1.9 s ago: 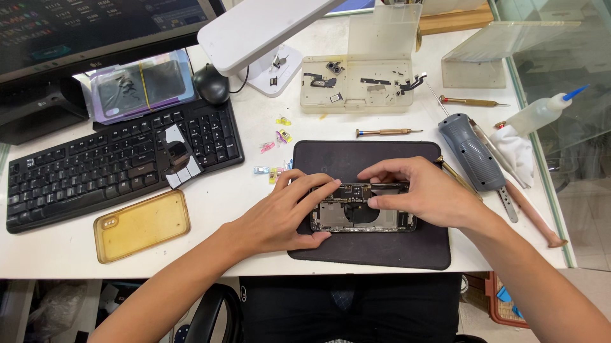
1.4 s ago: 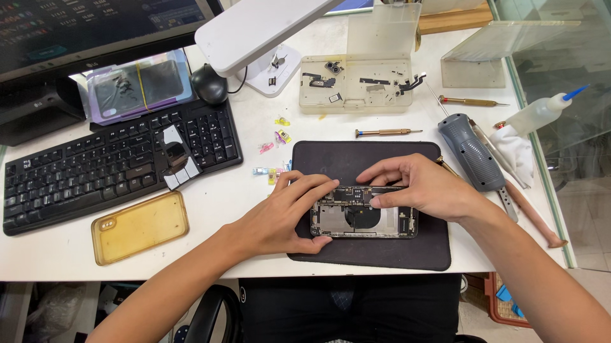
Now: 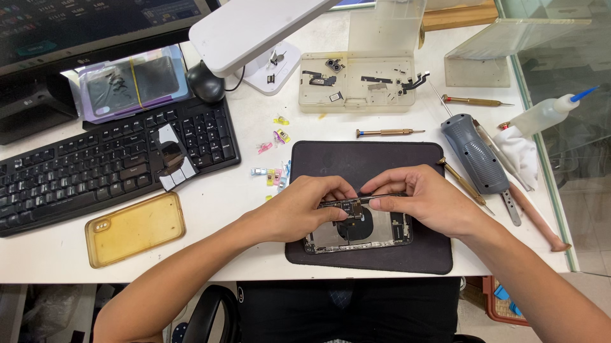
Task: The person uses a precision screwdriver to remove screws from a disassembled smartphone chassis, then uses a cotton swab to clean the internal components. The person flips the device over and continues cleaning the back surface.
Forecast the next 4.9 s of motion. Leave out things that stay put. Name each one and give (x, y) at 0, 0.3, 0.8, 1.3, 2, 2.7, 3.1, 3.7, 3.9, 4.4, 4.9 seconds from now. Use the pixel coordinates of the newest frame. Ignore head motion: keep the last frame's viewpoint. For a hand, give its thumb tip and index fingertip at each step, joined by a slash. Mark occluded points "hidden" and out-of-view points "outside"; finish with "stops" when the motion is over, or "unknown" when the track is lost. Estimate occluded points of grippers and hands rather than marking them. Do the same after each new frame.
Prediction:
disassembled smartphone chassis: (358, 226) (360, 225) (363, 220) (362, 219) (367, 215) (360, 218) (358, 219) (355, 226) (360, 238) (382, 293) (380, 285)
left hand: (348, 215)/(355, 198) (348, 212)/(355, 197) (348, 209)/(354, 192) (344, 211)/(351, 201) (337, 251)/(345, 183) (325, 253)/(324, 193) (323, 255)/(320, 181) (327, 265)/(287, 205) (326, 275)/(276, 218) outside/(273, 238) (344, 334)/(299, 236)
right hand: (375, 205)/(364, 195) (375, 204)/(363, 195) (373, 198)/(364, 191) (376, 200)/(364, 196) (378, 206)/(375, 193) (390, 228)/(381, 191) (378, 267)/(365, 197) (373, 255)/(358, 201) (376, 268)/(361, 211) (413, 331)/(383, 264) (399, 329)/(364, 278)

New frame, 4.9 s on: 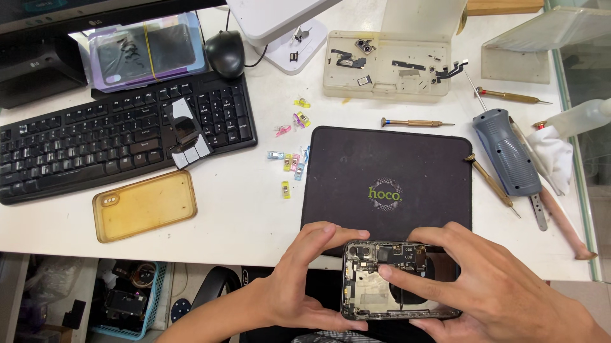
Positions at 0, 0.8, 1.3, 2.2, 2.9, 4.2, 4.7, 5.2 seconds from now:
disassembled smartphone chassis: (405, 281) (447, 227) (433, 219) (428, 226) (432, 224) (429, 271) (430, 273) (399, 226)
left hand: (363, 329)/(328, 226) (365, 245)/(363, 203) (369, 228)/(361, 197) (313, 192)/(356, 196) (352, 210)/(358, 198) (338, 237)/(354, 215) (341, 238)/(355, 216) (338, 245)/(320, 165)
right hand: (418, 326)/(386, 273) (509, 225)/(431, 196) (487, 205)/(409, 204) (485, 211)/(401, 208) (484, 210)/(404, 211) (479, 276)/(409, 276) (480, 277)/(414, 275) (405, 265)/(399, 182)

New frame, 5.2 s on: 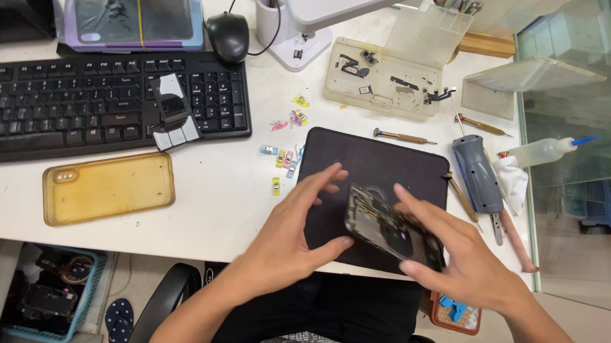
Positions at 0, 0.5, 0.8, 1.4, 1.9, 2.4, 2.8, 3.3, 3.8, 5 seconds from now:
disassembled smartphone chassis: (393, 232) (366, 219) (371, 220) (381, 231) stops
white desk drawer: hidden hidden hidden hidden (389, 304) outside stops
plastic bag of cotton swabs: hidden hidden hidden hidden hidden hidden (419, 277) (410, 331) (389, 341) (369, 331)
white tissue: hidden hidden hidden hidden (323, 282) (329, 315) outside outside stops
left hand: (348, 246)/(337, 164) (348, 248)/(352, 177) (352, 245)/(355, 177) (348, 316)/(353, 303) (332, 329)/(337, 309) (328, 340)/(328, 298) outside/(331, 325) (395, 339)/(371, 285) outside/(380, 321) outside/(374, 316)
right hand: (403, 268)/(402, 189) (378, 257)/(381, 191) (528, 186)/(530, 171) (396, 285)/(384, 262) outside (410, 329)/(407, 303) (428, 301)/(440, 277) outside (424, 334)/(413, 318) outside/(392, 332)

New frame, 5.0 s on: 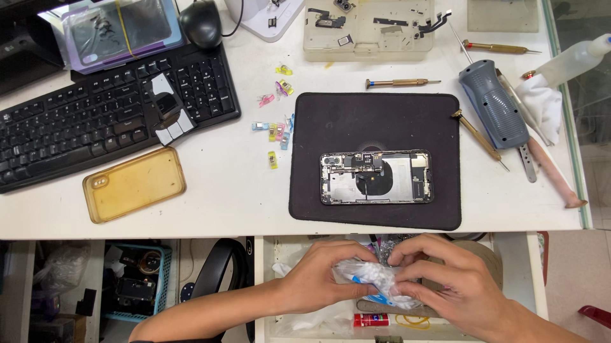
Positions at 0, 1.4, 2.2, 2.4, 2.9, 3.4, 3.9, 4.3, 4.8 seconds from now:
white desk drawer: (396, 300) (390, 258) hidden hidden hidden hidden hidden hidden hidden
single cotton swab: hidden hidden hidden hidden hidden hidden hidden (488, 287) outside
left hand: (370, 293)/(377, 266) (374, 300)/(393, 285) (473, 300)/(488, 276) (454, 300)/(474, 272) (451, 294)/(465, 267) (442, 294)/(455, 266) (446, 297)/(458, 270) (462, 297)/(469, 275) outside
right hand: (397, 294)/(396, 280) outside (484, 271)/(485, 268) (476, 270)/(475, 269) (481, 275)/(480, 272) (475, 274)/(474, 272) (476, 277)/(475, 275) (490, 288)/(489, 283) outside

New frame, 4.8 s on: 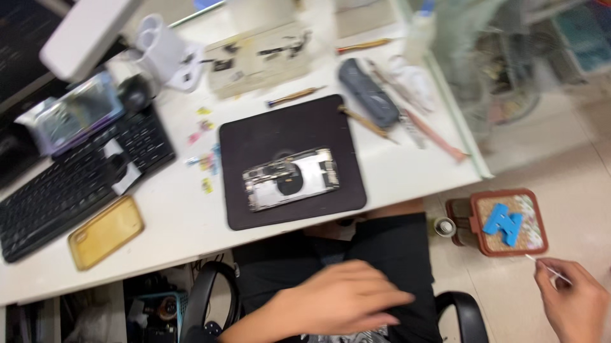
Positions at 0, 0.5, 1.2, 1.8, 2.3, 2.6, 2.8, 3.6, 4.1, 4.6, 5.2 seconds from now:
disassembled smartphone chassis: (290, 179) (299, 184) (297, 177) (300, 172) stops
single cotton swab: (548, 269) (252, 181) (227, 166) (230, 169) (231, 169) (232, 162) (234, 162) (236, 166) (234, 166) (233, 165) (232, 160)
left hand: (386, 322)/(399, 295) (258, 223)/(206, 161) (246, 213)/(193, 159) (250, 215)/(191, 166) (252, 214)/(192, 167) (252, 214)/(190, 168) (251, 213)/(193, 168) (253, 214)/(201, 171) (252, 213)/(197, 170) stops
right hand: (539, 265)/(542, 263) (265, 185)/(256, 175) (238, 174)/(227, 162) (241, 177)/(230, 165) (242, 175)/(231, 163) (243, 162)/(229, 155) (245, 164)/(232, 156) (247, 170)/(234, 158) (245, 172)/(233, 160) (245, 171)/(233, 159) (244, 161)/(229, 152)

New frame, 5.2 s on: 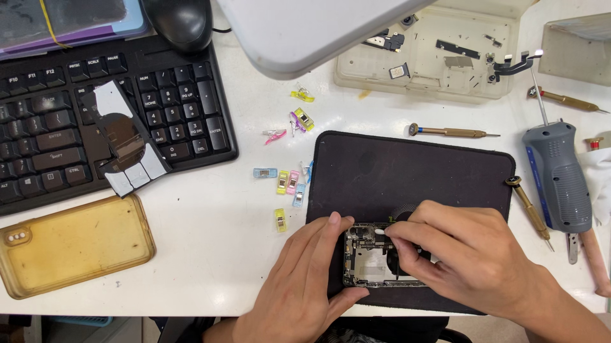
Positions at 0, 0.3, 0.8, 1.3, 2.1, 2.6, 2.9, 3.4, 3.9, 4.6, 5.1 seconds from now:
disassembled smartphone chassis: (403, 255) (403, 256) (401, 257) (400, 258) (396, 262) (393, 266) (394, 266) (393, 266) (397, 264) (403, 261) (401, 262)
single cotton swab: (383, 232) (380, 238) (370, 236) (369, 236) (368, 238) (363, 236) (365, 238) (368, 242) (372, 246) (375, 234) hidden
left hand: (366, 298)/(335, 218) (365, 297)/(335, 219) (366, 299)/(336, 220) (366, 299)/(336, 218) (363, 302)/(334, 216) (360, 302)/(329, 213) (360, 301)/(329, 212) (359, 302)/(328, 211) (360, 300)/(323, 209) stops
right hand: (396, 239)/(395, 227) (394, 253)/(391, 237) (382, 256)/(380, 235) (384, 259)/(379, 234) (384, 267)/(374, 238) (374, 255)/(370, 237) (372, 254)/(371, 236) (370, 254)/(369, 234) (382, 254)/(378, 240) (389, 251)/(385, 235) (378, 254)/(373, 236)

